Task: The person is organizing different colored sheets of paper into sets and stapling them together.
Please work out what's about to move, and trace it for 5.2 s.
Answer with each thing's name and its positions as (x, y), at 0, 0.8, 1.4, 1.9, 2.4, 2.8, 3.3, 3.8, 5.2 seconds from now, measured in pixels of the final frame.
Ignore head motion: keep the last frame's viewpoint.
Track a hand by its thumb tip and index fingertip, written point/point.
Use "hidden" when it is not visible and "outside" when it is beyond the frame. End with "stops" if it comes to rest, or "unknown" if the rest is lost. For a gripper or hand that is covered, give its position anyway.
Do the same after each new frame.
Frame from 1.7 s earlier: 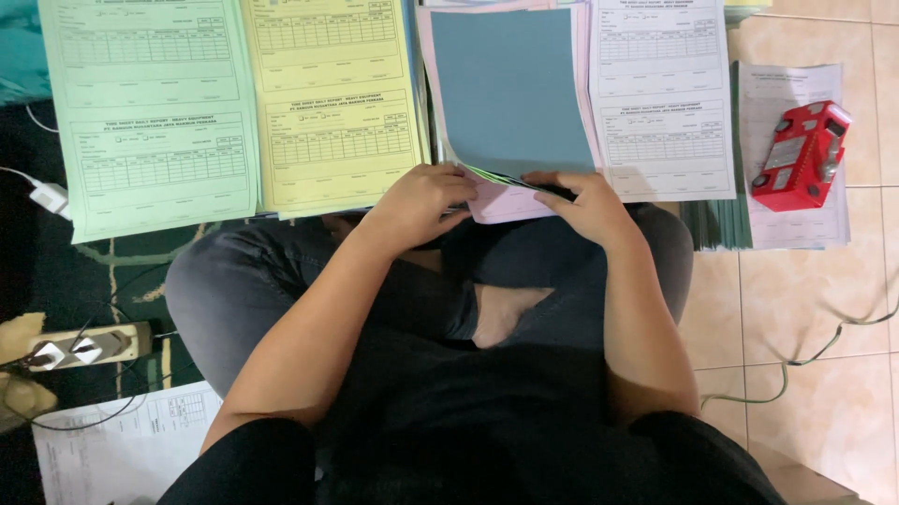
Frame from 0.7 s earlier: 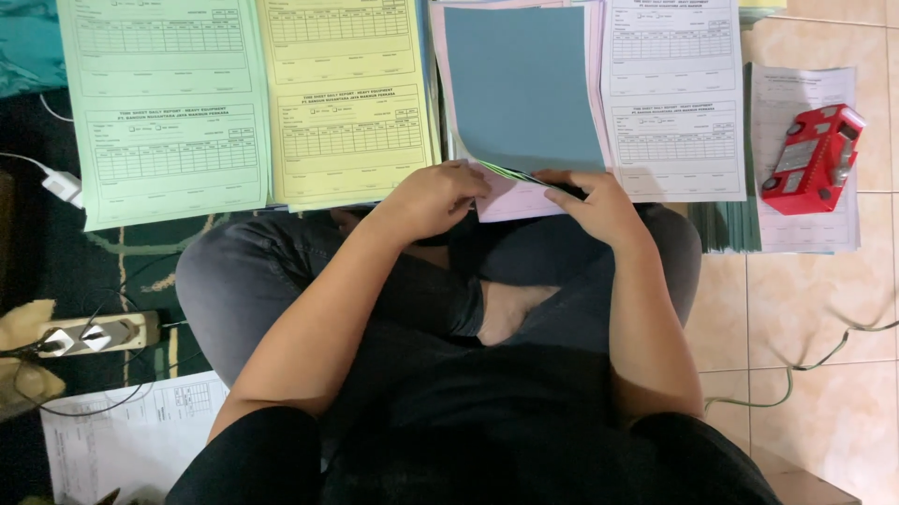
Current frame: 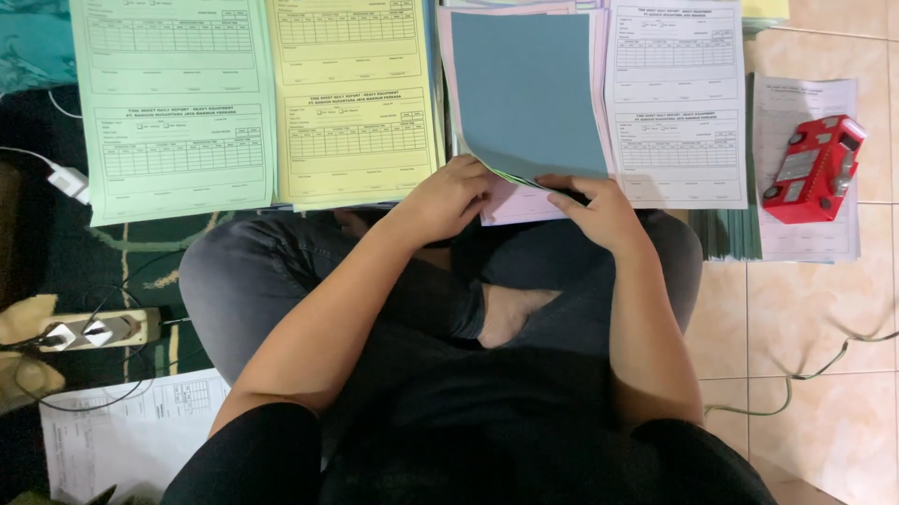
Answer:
bundle of colored sheets with blue cover: (527, 97) (531, 94) (478, 4) (343, 38) outside (151, 20) (227, 33) hidden (736, 93)
left hand: (485, 206)/(484, 201) (501, 187)/(496, 188) (328, 177)/(322, 147) (323, 166)/(308, 162) (169, 141)/(149, 115) (153, 171)/(141, 147) (227, 202)/(215, 176) (660, 221)/(643, 212) (527, 233)/(514, 210)
right hand: (547, 194)/(544, 179) (542, 198)/(541, 181) (543, 102)/(527, 64) (372, 140)/(359, 123) (360, 27)/(356, 5) (189, 105)/(184, 100) (292, 81)/(303, 79) unknown

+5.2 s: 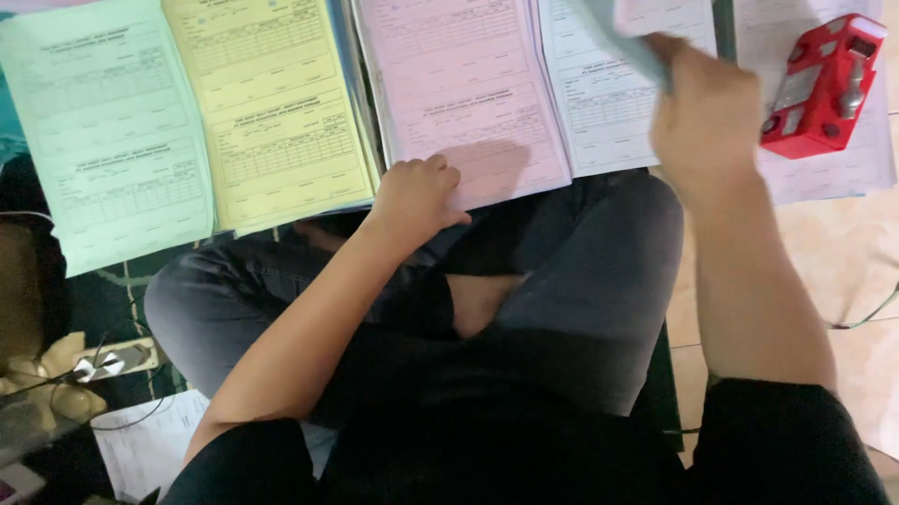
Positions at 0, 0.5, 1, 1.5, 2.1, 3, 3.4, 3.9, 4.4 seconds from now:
bundle of colored sheets with blue cover: (632, 28) (460, 67) outside (259, 52) (86, 8) (701, 32) (623, 71) (709, 61) (484, 79)
left hand: (463, 208)/(446, 187) (434, 182)/(442, 166) (274, 193)/(265, 162) (265, 153)/(252, 162) (142, 213)/(128, 188) (495, 181)/(502, 164) (596, 197)/(585, 190) (504, 187)/(492, 168) (464, 223)/(453, 216)
right hand: (665, 81)/(652, 50) (530, 169)/(522, 148) (338, 98)/(313, 75) (308, 163)/(309, 138) (171, 82)/(152, 72) outside (672, 152)/(643, 140) (718, 90)/(731, 85) (531, 176)/(508, 169)

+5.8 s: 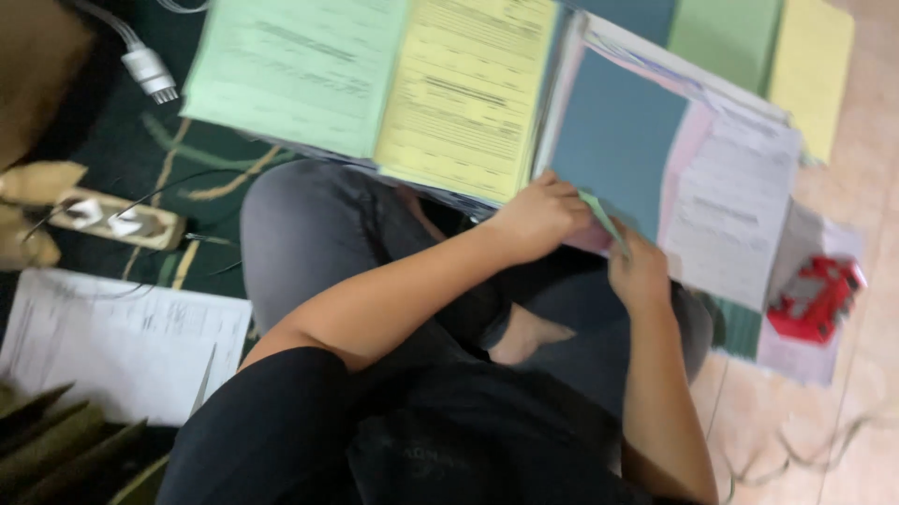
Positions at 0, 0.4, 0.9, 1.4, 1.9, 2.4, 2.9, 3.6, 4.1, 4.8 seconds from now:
bundle of colored sheets with blue cover: (621, 140) (550, 2) (462, 57) (504, 39) (342, 26) (383, 54) (545, 129) (713, 207) (720, 214) (714, 215)
left hand: (587, 219)/(574, 224) (403, 165)/(400, 139) (404, 147)/(393, 148) (335, 79)/(338, 54) (271, 128)/(271, 107) (365, 115)/(379, 95) (659, 297)/(651, 273) (650, 295)/(637, 280) (649, 285)/(639, 282) (657, 298)/(645, 281)
right hand: (622, 249)/(623, 232) (567, 118)/(557, 95) (450, 149)/(449, 137) (533, 108)/(548, 77) (329, 101)/(326, 94) (445, 65)/(446, 69) unknown

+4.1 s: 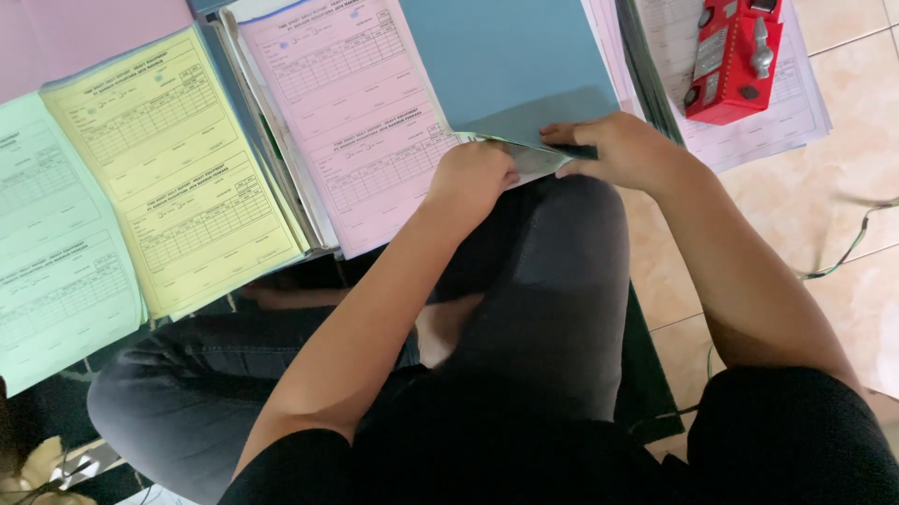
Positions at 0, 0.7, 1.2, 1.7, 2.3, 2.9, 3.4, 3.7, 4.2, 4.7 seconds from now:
bundle of colored sheets with blue cover: (515, 60) (509, 67) (512, 17) (317, 117) (102, 43) (136, 127) (75, 99) outside (68, 214) (536, 17)
left hand: (510, 180)/(502, 181) (518, 192)/(499, 182) (413, 195)/(406, 182) (350, 234)/(347, 232) (228, 254)/(205, 236) (212, 239)/(201, 240) (70, 286)/(40, 266) (54, 326)/(35, 311) outside (514, 178)/(504, 178)
right hand: (551, 174)/(550, 141) (548, 172)/(545, 140) (588, 96)/(597, 71) (413, 210)/(393, 191) (222, 117)/(181, 98) (223, 215)/(222, 197) (127, 119)/(109, 78) (51, 240)/(31, 240) (106, 183)/(130, 173) (607, 22)/outside

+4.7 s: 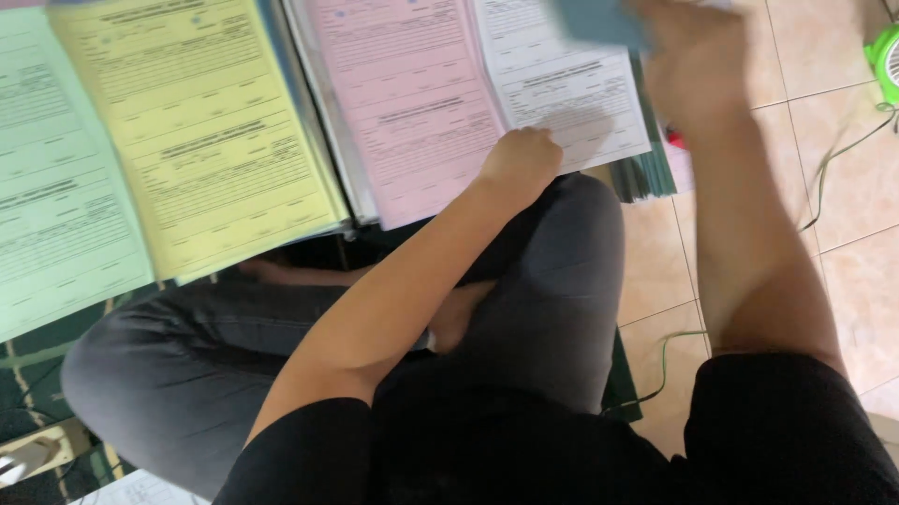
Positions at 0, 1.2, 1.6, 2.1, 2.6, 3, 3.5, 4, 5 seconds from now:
bundle of colored sheets with blue cover: (597, 21) (425, 68) (428, 34) (251, 39) (248, 9) (31, 74) (140, 142) (604, 27) (477, 49)
left hand: (545, 163)/(536, 163) (419, 208)/(414, 192) (393, 164)/(391, 150) (275, 204)/(264, 179) (189, 161)/(178, 156) (63, 274)/(40, 257) (64, 289)/(36, 280) (578, 176)/(566, 155) (444, 218)/(438, 189)
right hand: (657, 34)/(654, 9) (478, 150)/(463, 142) (503, 120)/(505, 100) (330, 130)/(302, 115) (345, 94)/(347, 65) (93, 145)/(47, 132) (170, 120)/(177, 92) (677, 34)/(650, 12) (536, 100)/(510, 84)

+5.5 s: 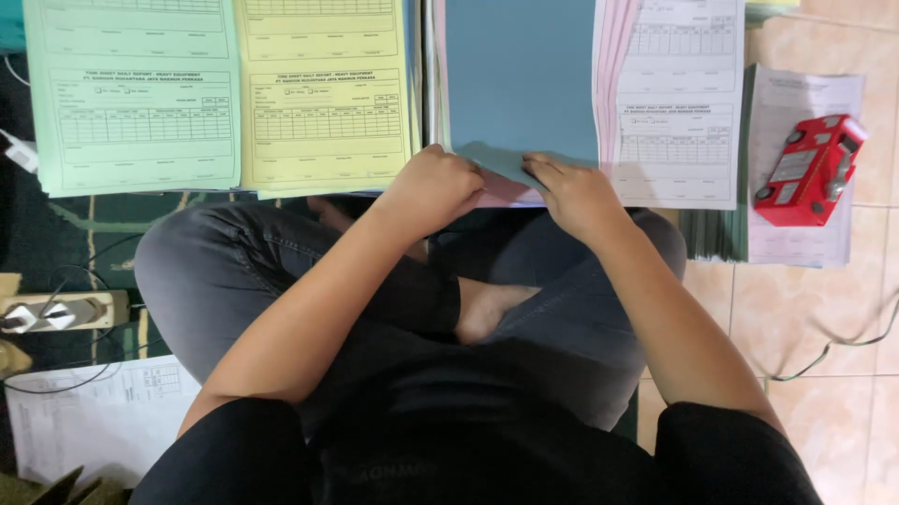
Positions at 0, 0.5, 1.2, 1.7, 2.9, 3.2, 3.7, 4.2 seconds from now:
bundle of colored sheets with blue cover: (523, 81) (535, 68) (353, 11) outside (813, 62) (678, 102) (698, 108) (542, 62)
left hand: (477, 191)/(467, 191) (495, 160)/(490, 165) (316, 146)/(313, 139) (198, 88)/(172, 54) (607, 178)/(612, 172) (620, 222)/(615, 206) (664, 166)/(666, 159) (492, 210)/(495, 184)
right hand: (543, 179)/(525, 162) (559, 182)/(558, 155) (385, 129)/(368, 106) outside outside (701, 175)/(676, 155) (716, 185)/(715, 164) (577, 148)/(557, 134)

